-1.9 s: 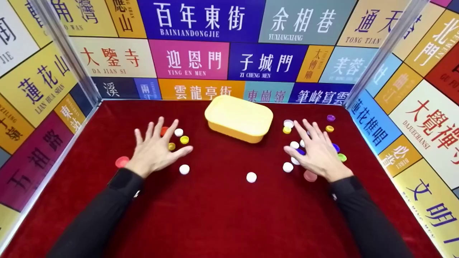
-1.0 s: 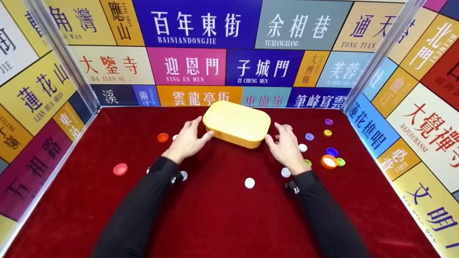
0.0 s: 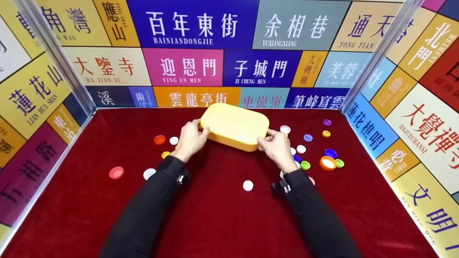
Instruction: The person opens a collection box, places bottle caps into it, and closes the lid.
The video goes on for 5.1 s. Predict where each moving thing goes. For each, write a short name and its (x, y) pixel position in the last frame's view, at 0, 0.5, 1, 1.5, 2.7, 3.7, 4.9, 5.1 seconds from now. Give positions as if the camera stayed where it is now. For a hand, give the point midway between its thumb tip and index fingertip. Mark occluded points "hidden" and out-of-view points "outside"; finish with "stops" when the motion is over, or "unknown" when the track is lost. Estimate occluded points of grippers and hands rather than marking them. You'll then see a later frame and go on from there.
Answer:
yellow plastic box: (233, 135) (232, 140) (232, 147) (231, 154) (230, 167) stops
yellow plastic lid: (235, 123) (233, 129) (232, 136) (230, 144) (230, 159) stops
left hand: (210, 121) (207, 126) (205, 140) (201, 151) (198, 166) (199, 168) (202, 158) (202, 159)
right hand: (267, 131) (268, 134) (269, 139) (268, 144) (270, 156) (257, 164) (245, 178) (243, 178)

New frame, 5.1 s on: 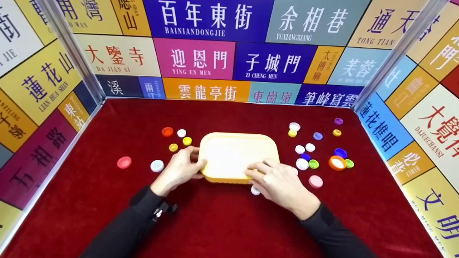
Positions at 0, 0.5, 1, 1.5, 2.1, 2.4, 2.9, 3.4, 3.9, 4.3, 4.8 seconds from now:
yellow plastic lid: (239, 156) (240, 156) (240, 155) (241, 153) (246, 142) (244, 133) (250, 108) (258, 101) (262, 116) stops
right hand: (251, 174) (225, 171) (225, 170) (224, 165) (238, 139) (246, 127) (269, 100) (282, 98) (284, 115) (285, 121) (288, 114)

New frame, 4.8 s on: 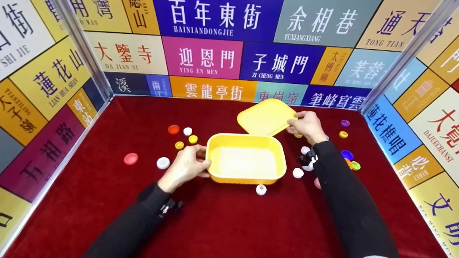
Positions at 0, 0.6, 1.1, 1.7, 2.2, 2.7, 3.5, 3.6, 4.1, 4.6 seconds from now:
white bottle cap: (261, 190) (261, 190) (261, 190) (261, 190) hidden hidden hidden (257, 200) (263, 157) (261, 162)
right hand: (295, 115) (297, 115) (290, 127) (261, 190) (261, 194) (263, 192) (262, 199) (261, 198) (263, 157) (263, 157)

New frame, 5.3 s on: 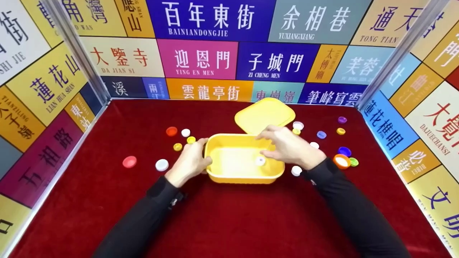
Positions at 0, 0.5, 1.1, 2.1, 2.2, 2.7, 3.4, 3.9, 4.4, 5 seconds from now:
pinkish-white bottle cap: (298, 125) (297, 125) (296, 125) (296, 121) (294, 121) (272, 128) (251, 161) (250, 165) stops
right hand: (263, 143) (283, 121) (295, 120) (298, 117) (296, 116) (272, 121) (252, 158) (250, 158) (251, 156) (260, 138)

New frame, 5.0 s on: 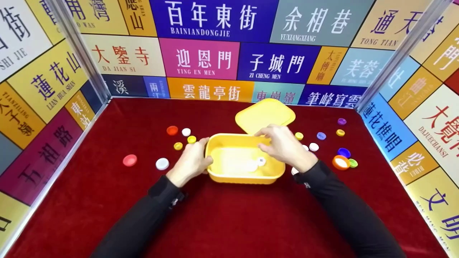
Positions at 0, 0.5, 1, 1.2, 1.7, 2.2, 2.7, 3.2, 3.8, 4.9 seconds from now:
yellow bottle cap: (299, 136) hidden hidden hidden (297, 134) (292, 128) (276, 132) (265, 159) (264, 168) (265, 170)
right hand: (261, 138) (280, 122) (292, 123) (293, 128) (297, 132) (291, 126) (275, 129) (265, 158) (263, 159) (271, 137)

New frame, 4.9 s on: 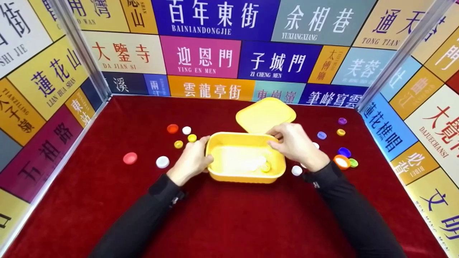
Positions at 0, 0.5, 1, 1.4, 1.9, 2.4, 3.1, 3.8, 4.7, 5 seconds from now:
lavender-blue bottle cap: hidden hidden hidden (320, 132) (320, 132) (309, 128) (278, 137) (265, 152) (260, 152) (260, 152)
right hand: (272, 136) (292, 123) (313, 121) (320, 127) (321, 130) (308, 123) (275, 133) (262, 150) (272, 139) (292, 129)

